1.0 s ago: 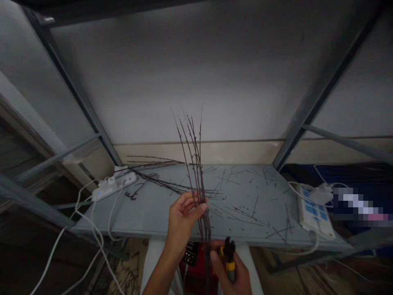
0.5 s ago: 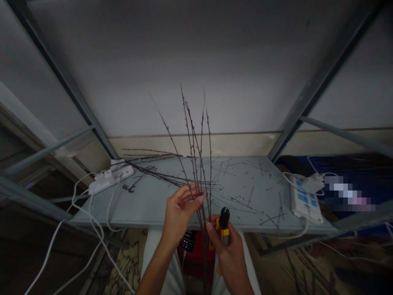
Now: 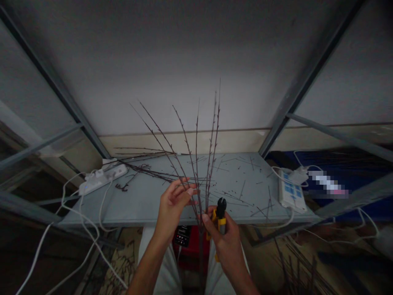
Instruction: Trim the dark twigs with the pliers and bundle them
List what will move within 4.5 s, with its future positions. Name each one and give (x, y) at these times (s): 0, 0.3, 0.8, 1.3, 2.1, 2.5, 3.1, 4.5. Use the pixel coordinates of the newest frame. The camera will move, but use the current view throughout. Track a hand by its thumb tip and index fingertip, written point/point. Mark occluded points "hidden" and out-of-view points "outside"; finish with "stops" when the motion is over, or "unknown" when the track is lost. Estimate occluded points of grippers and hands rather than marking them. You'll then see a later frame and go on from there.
yellow-handled cutting pliers: (220, 216) (223, 206) (215, 205) (207, 202) (211, 187) (201, 187) (202, 195) (214, 198)
dark twig bunch with thin wire tips: (198, 176) (203, 172) (204, 164) (187, 174) (189, 167) (180, 164) (177, 168) (184, 168)
left hand: (192, 190)/(189, 180) (205, 223)/(206, 213) (191, 217)/(191, 216) (184, 214)/(187, 209) (186, 198)/(189, 197) (180, 192)/(188, 191) (179, 199)/(174, 207) (184, 183)/(188, 196)
right hand: (205, 215)/(208, 214) (207, 205)/(210, 203) (198, 205)/(202, 200) (191, 203)/(195, 195) (195, 188)/(197, 186) (184, 190)/(187, 190) (183, 198)/(187, 199) (194, 198)/(197, 198)

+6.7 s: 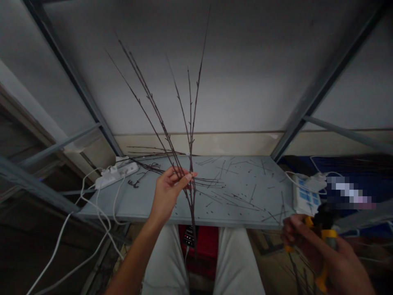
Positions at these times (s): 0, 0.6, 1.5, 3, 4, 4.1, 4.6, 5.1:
yellow-handled cutting pliers: hidden (239, 188) (233, 183) (236, 178) (229, 168) (227, 167) (226, 165) (232, 163)
dark twig bunch with thin wire tips: (184, 147) (199, 166) (201, 174) (203, 157) (204, 158) (203, 158) (200, 153) (203, 152)
left hand: (191, 175)/(187, 174) (206, 185)/(202, 186) (202, 188)/(200, 188) (193, 178)/(197, 178) (192, 175)/(195, 175) (193, 175)/(196, 174) (199, 176)/(194, 171) (199, 175)/(195, 171)

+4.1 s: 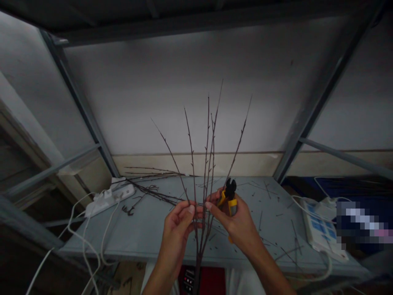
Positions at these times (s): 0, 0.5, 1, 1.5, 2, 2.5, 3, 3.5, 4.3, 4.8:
yellow-handled cutting pliers: (229, 198) (228, 196) (234, 196) (229, 192) (233, 195) (224, 198) (231, 197) (267, 203) (285, 239) (242, 219)
dark twig bunch with thin wire tips: (203, 187) (200, 182) (202, 180) (203, 182) (203, 183) (199, 183) (201, 186) (194, 187) (188, 175) (191, 185)
left hand: (193, 207)/(196, 206) (199, 209)/(194, 202) (200, 208)/(195, 202) (198, 209)/(195, 205) (192, 212)/(189, 208) (199, 211)/(190, 213) (203, 209)/(194, 211) (202, 207)/(189, 210) (193, 207)/(184, 211) (196, 214)/(186, 214)
right hand: (209, 203)/(215, 199) (207, 202)/(214, 197) (213, 202)/(219, 195) (207, 199)/(215, 194) (210, 200)/(219, 197) (203, 203)/(211, 198) (209, 203)/(216, 199) (244, 204)/(242, 195) (261, 239)/(263, 239) (221, 220)/(230, 219)

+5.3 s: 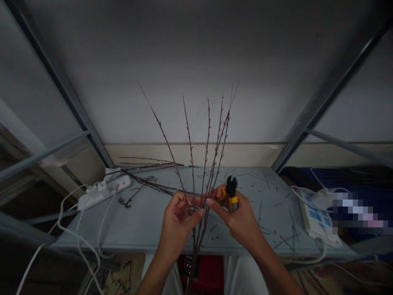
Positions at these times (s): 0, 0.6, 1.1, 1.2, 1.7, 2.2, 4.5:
yellow-handled cutting pliers: (230, 195) (243, 190) (237, 182) (235, 181) (236, 179) (232, 178) (210, 144)
dark twig bunch with thin wire tips: (201, 180) (207, 175) (206, 172) (206, 172) (206, 181) (203, 178) hidden
dark branched twig bunch with trimmed tips: (152, 163) (152, 163) (152, 163) (152, 163) (152, 163) (152, 163) (209, 113)
left hand: (203, 209)/(193, 206) (208, 202)/(198, 201) (209, 201)/(198, 200) (208, 202)/(197, 201) (207, 212)/(198, 196) (211, 220)/(208, 209) unknown
right hand: (209, 199)/(218, 197) (220, 194)/(228, 193) (217, 187)/(223, 186) (216, 187)/(222, 185) (215, 183)/(223, 181) (213, 182)/(221, 180) (204, 143)/(207, 144)

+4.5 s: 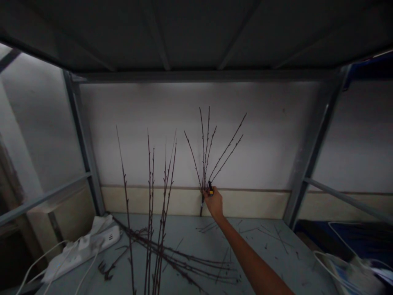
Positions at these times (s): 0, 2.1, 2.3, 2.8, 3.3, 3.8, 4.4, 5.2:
yellow-handled cutting pliers: (211, 191) (229, 288) outside outside outside outside (278, 293) (253, 261)
dark twig bunch with thin wire tips: hidden (164, 248) (184, 269) outside outside (226, 288) (237, 276) (227, 252)
dark branched twig bunch with trimmed tips: (208, 160) (151, 222) stops
right hand: (204, 189)/(208, 190) outside/(208, 294) outside outside outside outside outside/(277, 292) (260, 256)/(253, 258)

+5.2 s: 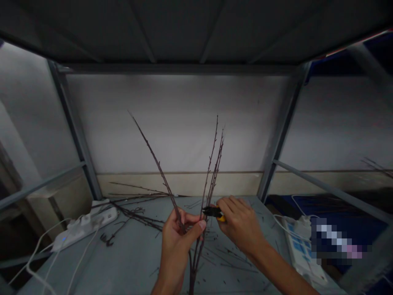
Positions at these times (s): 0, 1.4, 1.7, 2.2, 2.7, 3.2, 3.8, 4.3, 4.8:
yellow-handled cutting pliers: (219, 215) (215, 198) (215, 198) (218, 199) (214, 203) (216, 207) (219, 207) (220, 211) (220, 213)
left hand: (205, 221)/(186, 226) (193, 218)/(183, 223) (190, 221)/(188, 221) (194, 220)/(189, 219) (194, 217)/(181, 222) (192, 217)/(178, 223) (193, 212)/(182, 217) (198, 229)/(184, 219) (192, 209)/(181, 215)
right hand: (224, 211)/(219, 213) (198, 201)/(203, 203) (197, 201)/(203, 203) (201, 203)/(206, 205) (196, 209)/(201, 209) (198, 213)/(203, 215) (201, 214)/(208, 217) (202, 216)/(208, 217) (202, 218)/(208, 220)

